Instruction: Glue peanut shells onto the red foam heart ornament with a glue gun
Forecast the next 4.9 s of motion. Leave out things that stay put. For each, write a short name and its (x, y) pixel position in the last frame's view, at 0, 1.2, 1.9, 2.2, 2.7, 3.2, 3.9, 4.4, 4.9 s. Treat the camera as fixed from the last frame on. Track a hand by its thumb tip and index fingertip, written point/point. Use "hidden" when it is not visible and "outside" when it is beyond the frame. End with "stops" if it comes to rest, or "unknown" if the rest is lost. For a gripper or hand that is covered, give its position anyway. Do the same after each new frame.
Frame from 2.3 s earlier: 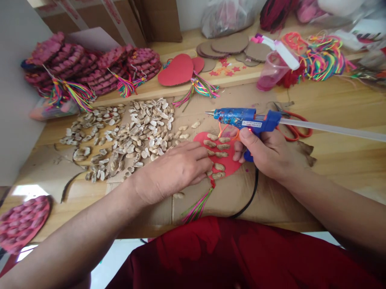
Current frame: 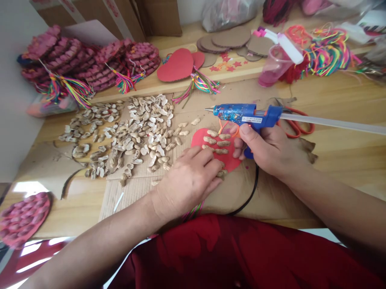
blue hot glue gun: (247, 116) (247, 116) (246, 115) (247, 115) (247, 115) (248, 114) (249, 115) (250, 113) (259, 110)
left hand: (223, 177)/(217, 172) (202, 156)/(205, 156) (213, 159)/(213, 160) (222, 161)/(218, 161) (216, 156)/(212, 156) (203, 155)/(205, 157) (210, 157)/(209, 161) (209, 157)/(204, 163) (213, 144)/(215, 145)
right hand: (240, 125)/(235, 137) (240, 125)/(236, 139) (240, 126)/(236, 139) (240, 126)/(234, 137) (240, 125)/(236, 138) (241, 125)/(238, 140) (241, 125)/(237, 138) (243, 123)/(237, 135) (257, 120)/(240, 144)

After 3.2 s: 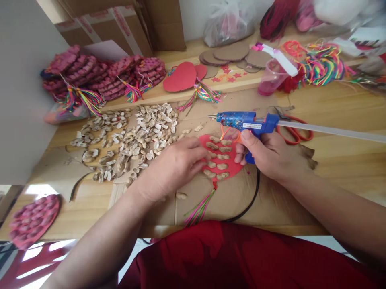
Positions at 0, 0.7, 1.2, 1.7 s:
blue hot glue gun: (247, 122) (248, 123) (249, 122) (257, 119)
left hand: (205, 160)/(207, 162) (212, 163)/(211, 166) (211, 162)/(206, 168) (215, 150)/(217, 151)
right hand: (241, 132)/(239, 146) (241, 132)/(237, 144) (242, 131)/(237, 142) (255, 128)/(240, 149)

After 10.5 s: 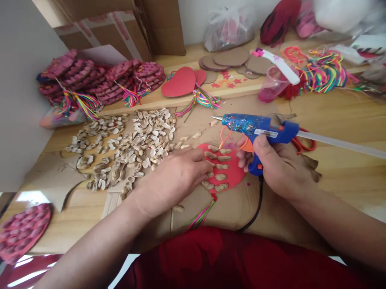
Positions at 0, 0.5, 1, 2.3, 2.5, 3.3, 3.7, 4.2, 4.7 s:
left hand: (210, 174)/(212, 174) (211, 174)/(214, 175) (211, 174)/(214, 173) (208, 170)/(208, 177) (206, 170)/(210, 176) (200, 163)/(206, 168) (202, 165)/(207, 169) (206, 168)/(210, 173) (206, 168)/(210, 171)

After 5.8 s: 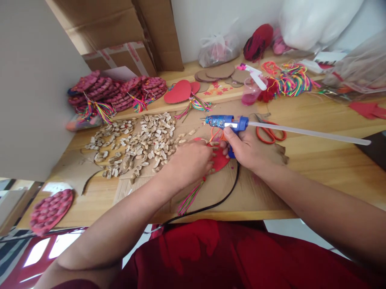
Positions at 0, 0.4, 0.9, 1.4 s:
blue hot glue gun: (227, 123) (231, 120) (246, 111) (245, 111)
left hand: (209, 160)/(210, 158) (206, 154)/(209, 156) (213, 149)/(212, 151) (219, 147)/(218, 149)
right hand: (225, 126)/(220, 140) (227, 123)/(222, 138) (241, 115)/(233, 134) (242, 116)/(233, 135)

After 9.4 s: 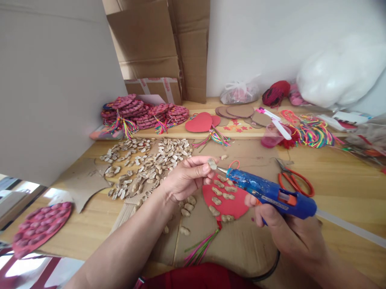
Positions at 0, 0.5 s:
left hand: (212, 167)/(214, 164) (220, 179)/(219, 171)

